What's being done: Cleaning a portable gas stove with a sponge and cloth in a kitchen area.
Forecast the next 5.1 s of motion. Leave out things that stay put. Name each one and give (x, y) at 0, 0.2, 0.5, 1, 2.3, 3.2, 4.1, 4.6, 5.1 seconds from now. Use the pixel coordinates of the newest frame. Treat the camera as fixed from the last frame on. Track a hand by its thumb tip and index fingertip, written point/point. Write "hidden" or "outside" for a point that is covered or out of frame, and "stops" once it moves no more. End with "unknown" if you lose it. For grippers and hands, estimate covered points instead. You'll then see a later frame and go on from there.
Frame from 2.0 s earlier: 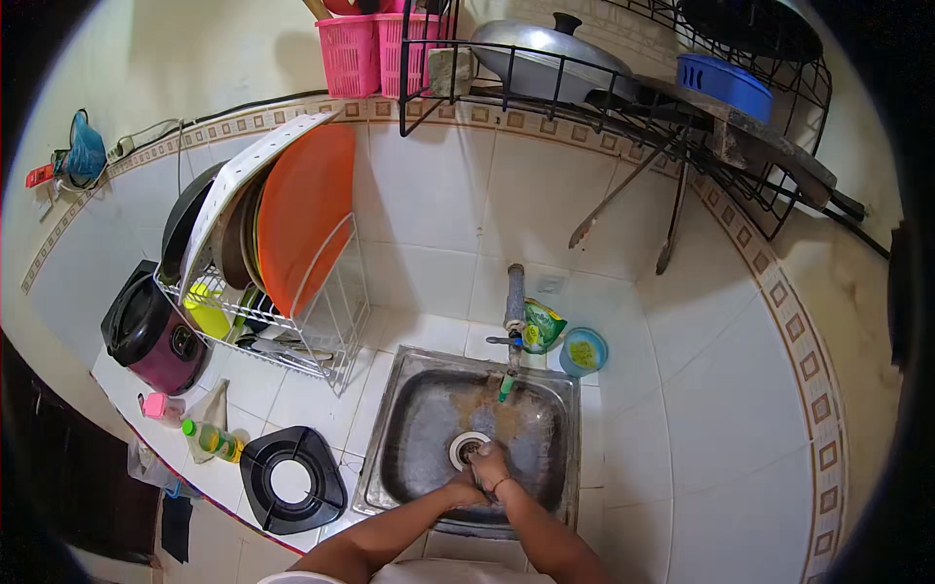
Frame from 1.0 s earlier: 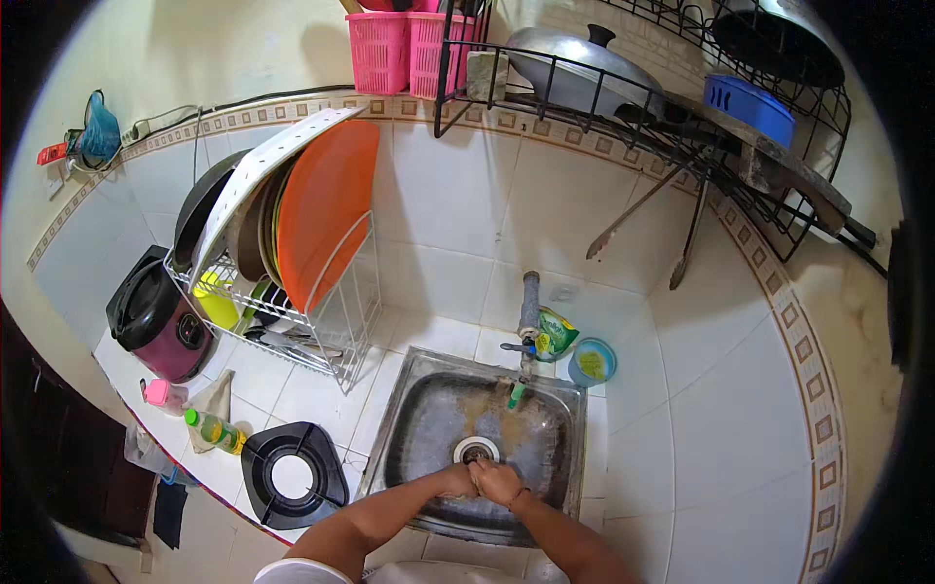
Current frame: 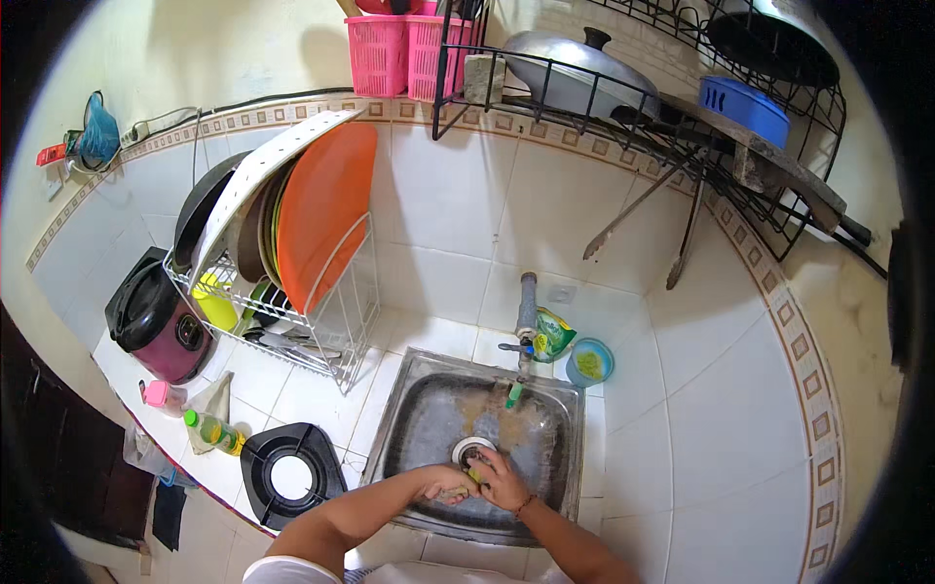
yellow-green cleaning cloth: (470, 479) (449, 500) (465, 487) (465, 487) (468, 483) (470, 481) (529, 478) (511, 509) (326, 562)
left hand: (479, 494)/(472, 494) (475, 503)/(472, 505) (465, 504)/(461, 494) (456, 486)/(454, 484) (477, 505)/(466, 503) (460, 481)/(457, 476) (515, 497)/(503, 478) (509, 524)/(500, 503) (320, 569)/(331, 565)
right hand: (479, 482)/(471, 458) (472, 488)/(454, 470) (468, 484)/(468, 477) (466, 490)/(467, 486) (472, 480)/(471, 474) (455, 484)/(457, 483) (527, 460)/(513, 462) (518, 505)/(511, 499) (494, 499)/(491, 492)

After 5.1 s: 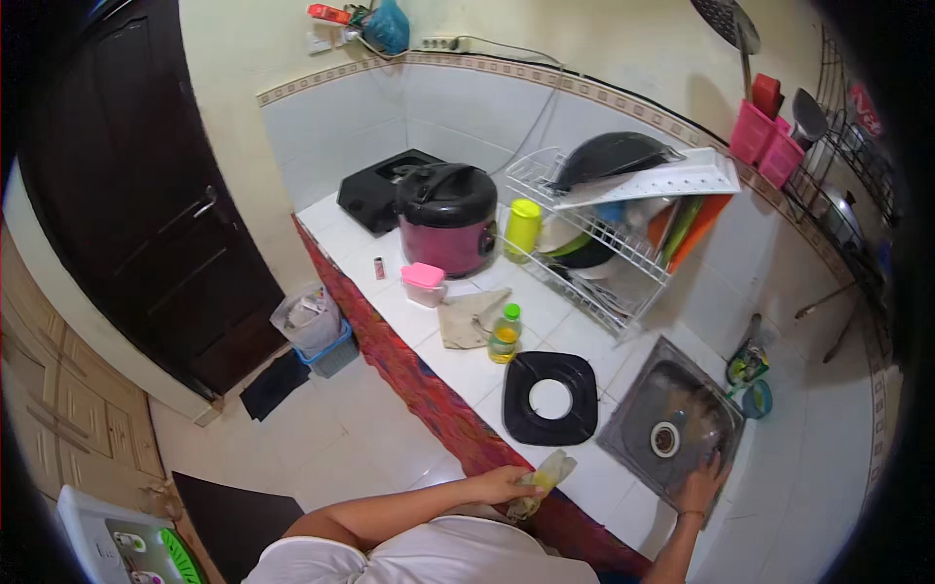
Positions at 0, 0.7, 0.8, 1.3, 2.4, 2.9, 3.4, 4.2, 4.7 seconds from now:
yellow-green cleaning cloth: (542, 483) (349, 482) (339, 470) (330, 323) (371, 278) (342, 267) (341, 257) (316, 255) (338, 291)
left hand: (540, 488)/(537, 489) (348, 483)/(362, 492) (337, 465)/(350, 474) (314, 326)/(327, 326) (359, 271)/(367, 265) (332, 249)/(344, 253) (330, 245)/(342, 252) (326, 244)/(336, 253) (332, 249)/(343, 259)
right hand: (690, 465)/(688, 460) (499, 491)/(506, 479) (488, 481)/(494, 469) (431, 418)/(432, 408) (398, 261)/(396, 260) (375, 256)/(388, 251) (336, 266)/(343, 266) (315, 239)/(314, 255) (377, 299)/(364, 296)

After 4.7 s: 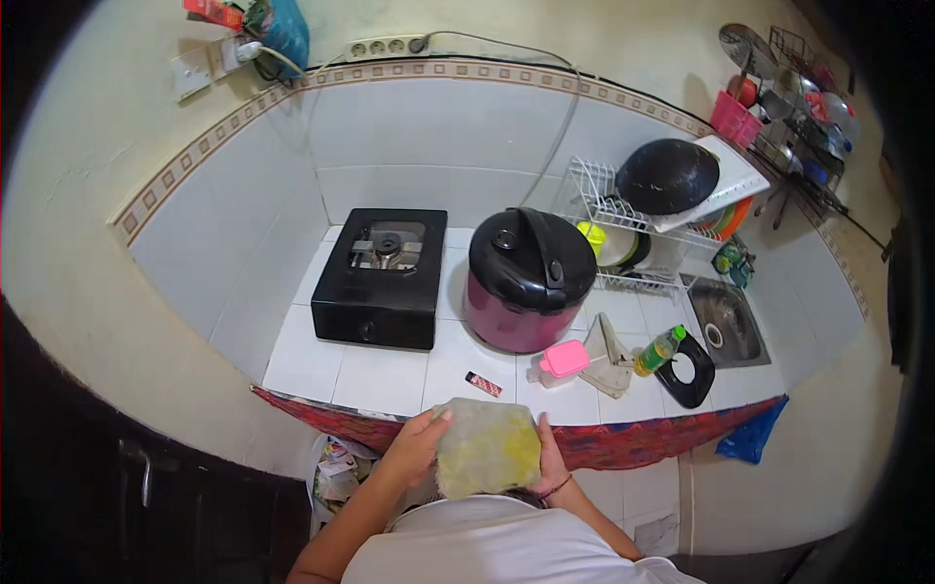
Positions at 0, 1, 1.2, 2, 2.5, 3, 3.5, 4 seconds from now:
yellow-green cleaning cloth: (486, 447) (392, 443) (370, 456) (348, 510) (373, 452) (509, 417) (595, 245) (546, 251)
small container with pink lid: (562, 362) (554, 369) (553, 373) (358, 373) (360, 362) stops
left hand: (447, 413)/(462, 411) (374, 434)/(376, 423) (351, 447)/(350, 436) (327, 511)/(325, 499) (341, 447)/(356, 434) (473, 413)/(472, 406) (423, 500)/(426, 497) (458, 479)/(439, 469)
right hand: (533, 416)/(494, 425) (570, 368)/(559, 341) (567, 373)/(561, 353) (378, 382)/(368, 353) (393, 400)/(381, 395) (535, 412)/(505, 405) (588, 266)/(593, 239) (539, 255)/(533, 238)

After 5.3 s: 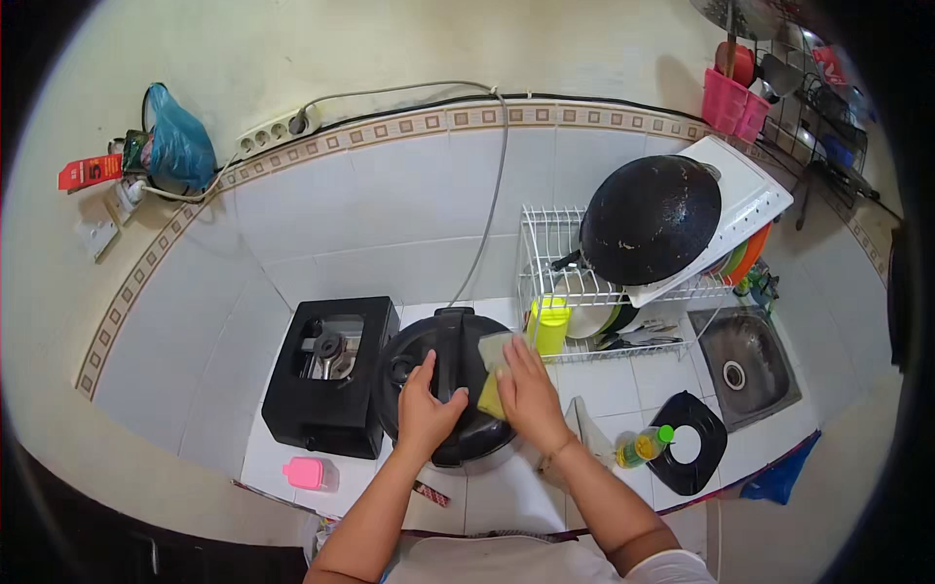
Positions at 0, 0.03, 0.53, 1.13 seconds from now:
yellow-green cleaning cloth: (495, 374) (495, 362) (465, 331) (512, 406)
right hand: (495, 386)/(501, 359) (494, 364)/(500, 342) (462, 323)/(468, 310) (502, 422)/(519, 390)

